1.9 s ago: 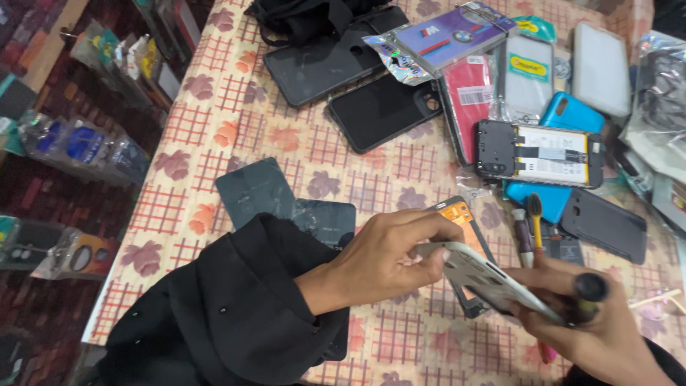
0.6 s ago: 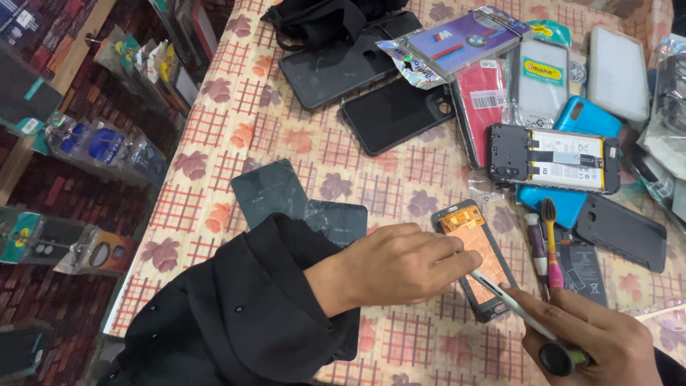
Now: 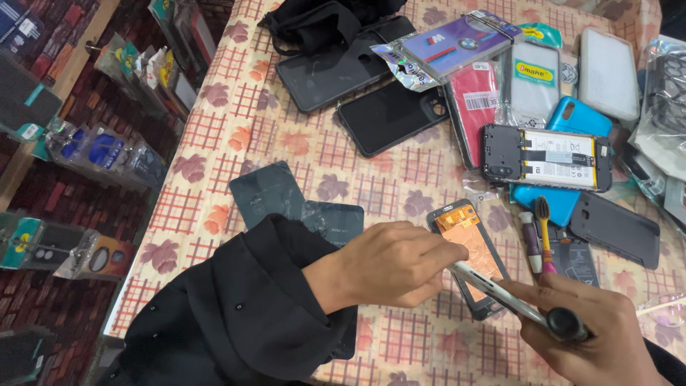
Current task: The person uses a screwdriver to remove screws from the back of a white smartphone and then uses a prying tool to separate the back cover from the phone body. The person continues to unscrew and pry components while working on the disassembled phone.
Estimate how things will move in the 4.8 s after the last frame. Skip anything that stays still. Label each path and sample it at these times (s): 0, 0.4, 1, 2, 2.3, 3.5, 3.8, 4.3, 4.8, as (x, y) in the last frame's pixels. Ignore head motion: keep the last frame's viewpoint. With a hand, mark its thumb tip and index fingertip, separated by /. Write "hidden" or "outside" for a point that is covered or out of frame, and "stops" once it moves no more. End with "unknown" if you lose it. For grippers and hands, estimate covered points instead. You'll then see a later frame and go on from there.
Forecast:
white smartphone body: (499, 294) (497, 295) (503, 269) (501, 272) (495, 274) (482, 281) (481, 277) (510, 271) (497, 290)
green and black screwdriver: (568, 327) (557, 335) (531, 377) (527, 374) (508, 368) (500, 369) (485, 365) (531, 356) (581, 348)
left hand: (435, 276)/(458, 253) (437, 280)/(445, 255) (444, 271)/(474, 270) (442, 265)/(467, 243) (441, 255)/(454, 235) (438, 258)/(434, 250) (438, 267)/(450, 247) (433, 262)/(478, 258) (447, 255)/(477, 233)
right hand: (530, 330)/(514, 286) (529, 331)/(510, 289) (532, 315)/(506, 292) (524, 309)/(504, 288) (507, 316)/(493, 283) (504, 332)/(487, 290) (500, 322)/(488, 288) (523, 313)/(499, 292) (521, 326)/(518, 288)

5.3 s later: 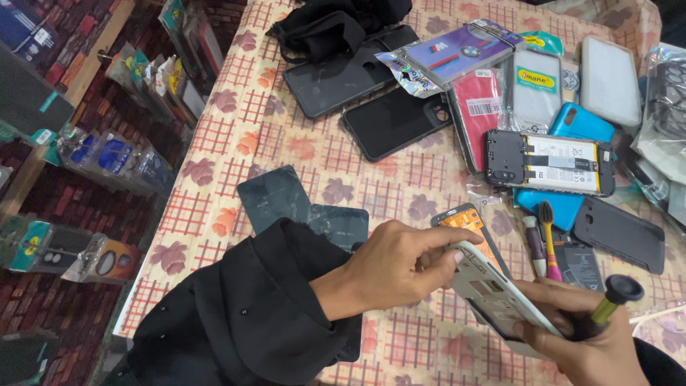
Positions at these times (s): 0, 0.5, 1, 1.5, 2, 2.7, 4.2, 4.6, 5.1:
white smartphone body: (498, 300) (480, 296) (452, 337) (448, 346) (448, 344) (447, 345) (445, 347) (444, 349) (439, 346)
green and black screwdriver: (603, 311) (582, 297) (570, 263) (572, 300) (564, 323) (550, 323) (604, 221) (608, 237) (608, 237)
purple and white screwdriver: (535, 247) (535, 247) (535, 247) (535, 247) (535, 247) (535, 247) (535, 247) (532, 246) (564, 295)
left hand: (451, 259)/(475, 241) (458, 236)/(449, 230) (470, 302)/(471, 278) (461, 321)/(466, 300) (466, 319)/(468, 296) (465, 319)/(466, 293) (463, 318)/(450, 300) (462, 317)/(449, 303) (458, 313)/(453, 299)
right hand: (528, 337)/(521, 294) (507, 327)/(502, 279) (543, 294)/(623, 224) (518, 322)/(634, 318) (622, 356)/(517, 322) (611, 353)/(509, 308) (536, 252)/(556, 246) (518, 262)/(530, 229) (551, 312)/(624, 292)

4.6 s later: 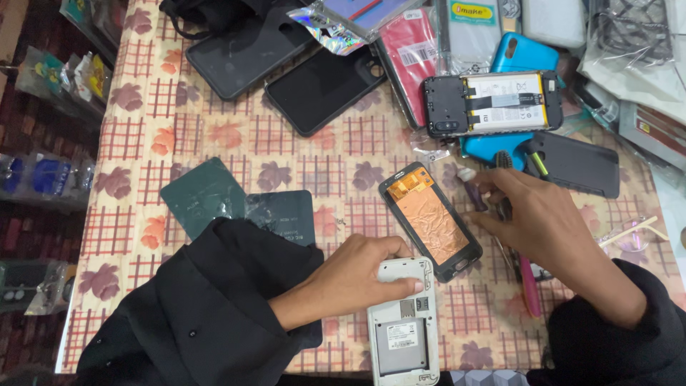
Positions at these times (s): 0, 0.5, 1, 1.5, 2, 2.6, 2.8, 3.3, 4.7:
purple and white screwdriver: (478, 200) (503, 248) (498, 294) (501, 303) (496, 310) (489, 298) (488, 301) (494, 302) (493, 293)
right hand: (471, 217)/(479, 181) (504, 265)/(566, 236) (486, 322)/(554, 314) (567, 322)/(510, 298) (529, 337)/(548, 329) (526, 313)/(471, 276) (548, 313)/(465, 276) (525, 314)/(472, 289) (504, 312)/(511, 275)

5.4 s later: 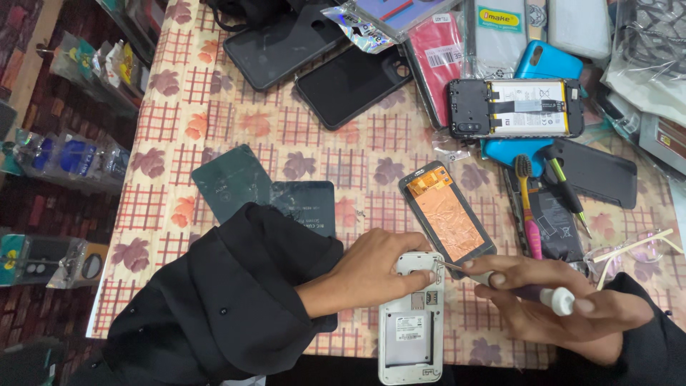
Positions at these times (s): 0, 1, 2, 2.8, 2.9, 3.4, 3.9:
white smartphone body: (412, 317) (417, 300) (327, 157) (319, 164) (317, 162) (319, 157) (372, 232)
purple and white screwdriver: (520, 289) (560, 179) (527, 177) (518, 192) (516, 193) (527, 210) (535, 259)
left hand: (431, 277)/(428, 256) (427, 258)/(423, 244) (372, 193)/(364, 195) (360, 201)/(365, 195) (344, 226)/(372, 186) (356, 175)/(371, 153) (392, 202)/(392, 196)
right hand: (556, 300)/(499, 284) (532, 189)/(609, 143) (507, 191)/(542, 166) (505, 200)/(522, 179) (500, 197)/(522, 180) (499, 209)/(525, 201) (521, 252)/(597, 253)

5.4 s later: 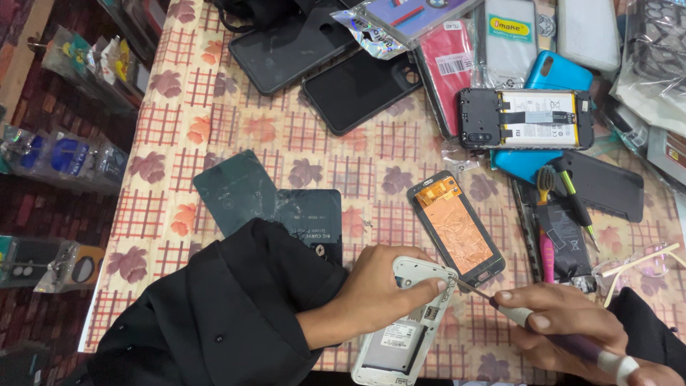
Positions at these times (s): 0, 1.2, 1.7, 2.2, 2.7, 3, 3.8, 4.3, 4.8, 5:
white smartphone body: (404, 324) (405, 322) (404, 321) (405, 321) (403, 320) (405, 321) (405, 308) (435, 318) (431, 323) (430, 322)
green and black screwdriver: (573, 197) (573, 197) (573, 197) (573, 197) (573, 197) (573, 197) (577, 174) (579, 244) (521, 289) (516, 290)
purple and white screwdriver: (557, 336) (540, 336) (545, 327) (535, 335) (535, 334) (588, 252) (477, 210) stops
left hand: (438, 285)/(437, 277) (437, 286)/(435, 276) (437, 284)/(434, 274) (436, 283)/(434, 273) (435, 285)/(432, 273) (437, 284)/(435, 274) (422, 262)/(429, 250) (432, 274)/(442, 247) (431, 281)/(441, 256) (434, 279)/(444, 254)
right hand: (520, 337)/(543, 313) (491, 350)/(537, 339) (549, 336)/(527, 310) (516, 345)/(493, 311) (517, 347)/(494, 309) (648, 257)/(552, 241) (566, 190)/(578, 164) (576, 253)/(624, 225) (534, 304)/(516, 274) (527, 312)/(509, 278)

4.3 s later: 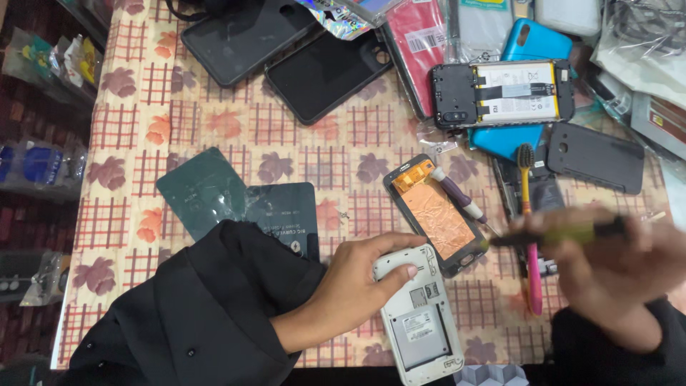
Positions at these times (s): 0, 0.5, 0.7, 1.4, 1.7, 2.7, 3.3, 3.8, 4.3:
green and black screwdriver: (557, 234) (505, 279) (500, 281) (499, 285) (498, 286) (495, 281) (498, 269) (506, 281) (487, 283)
right hand: (559, 239)/(608, 208) (522, 291)/(502, 261) (515, 300)/(495, 266) (514, 305)/(492, 273) (551, 309)/(487, 277) (487, 296)/(491, 273) (547, 274)/(480, 267) (574, 289)/(479, 269) (487, 302)/(493, 273)

